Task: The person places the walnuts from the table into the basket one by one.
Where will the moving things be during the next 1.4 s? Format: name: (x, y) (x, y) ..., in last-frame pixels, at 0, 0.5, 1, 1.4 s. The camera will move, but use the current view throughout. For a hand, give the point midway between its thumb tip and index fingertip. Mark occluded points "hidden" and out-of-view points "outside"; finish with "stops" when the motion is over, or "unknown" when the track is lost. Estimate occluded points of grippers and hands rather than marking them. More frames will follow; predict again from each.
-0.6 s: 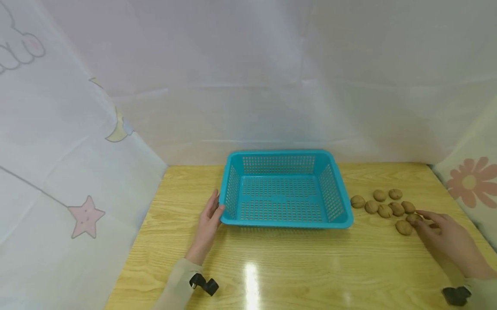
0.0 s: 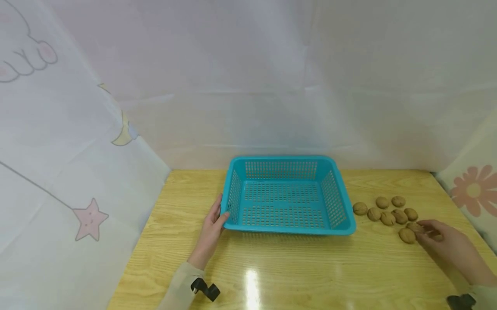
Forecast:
brown walnut: (415, 228) (412, 221) (384, 203) (354, 185)
right hand: (424, 229) (417, 222) (392, 205) (361, 188)

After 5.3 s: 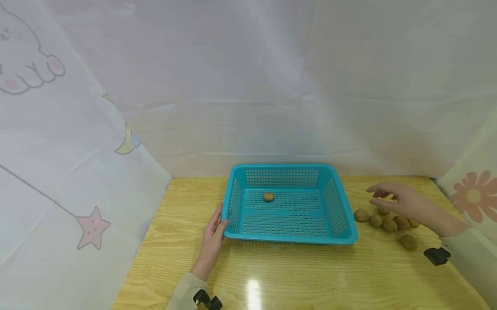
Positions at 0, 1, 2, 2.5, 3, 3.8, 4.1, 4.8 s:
brown walnut: (413, 223) (413, 223) (414, 217) (398, 211) (382, 202) (323, 188) (302, 184) (284, 189)
right hand: (375, 198) (422, 218) (419, 216) (404, 212) (388, 204) (328, 190) (306, 186) (285, 192)

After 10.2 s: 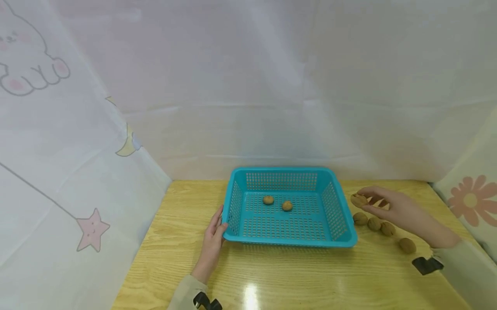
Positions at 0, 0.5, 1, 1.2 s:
brown walnut: (359, 200) (323, 187) (296, 184) (287, 184)
right hand: (368, 203) (329, 189) (302, 185) (293, 187)

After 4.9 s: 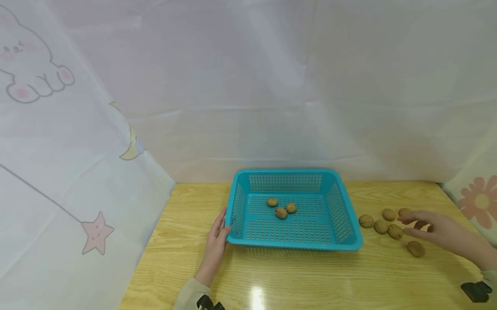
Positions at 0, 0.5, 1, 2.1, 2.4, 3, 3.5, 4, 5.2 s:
brown walnut: (415, 249) (415, 249) (416, 249) (396, 232) (383, 221) (344, 200) (317, 189) (295, 187) (281, 203)
right hand: (408, 227) (423, 247) (423, 251) (404, 234) (392, 222) (350, 202) (321, 190) (300, 189) (287, 200)

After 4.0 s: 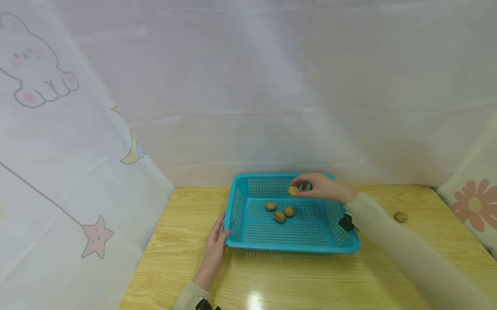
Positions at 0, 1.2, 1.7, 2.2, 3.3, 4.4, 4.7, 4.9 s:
brown walnut: (294, 190) (280, 207) stops
right hand: (298, 192) (285, 204) (289, 200) (311, 197) (388, 223) (397, 235) stops

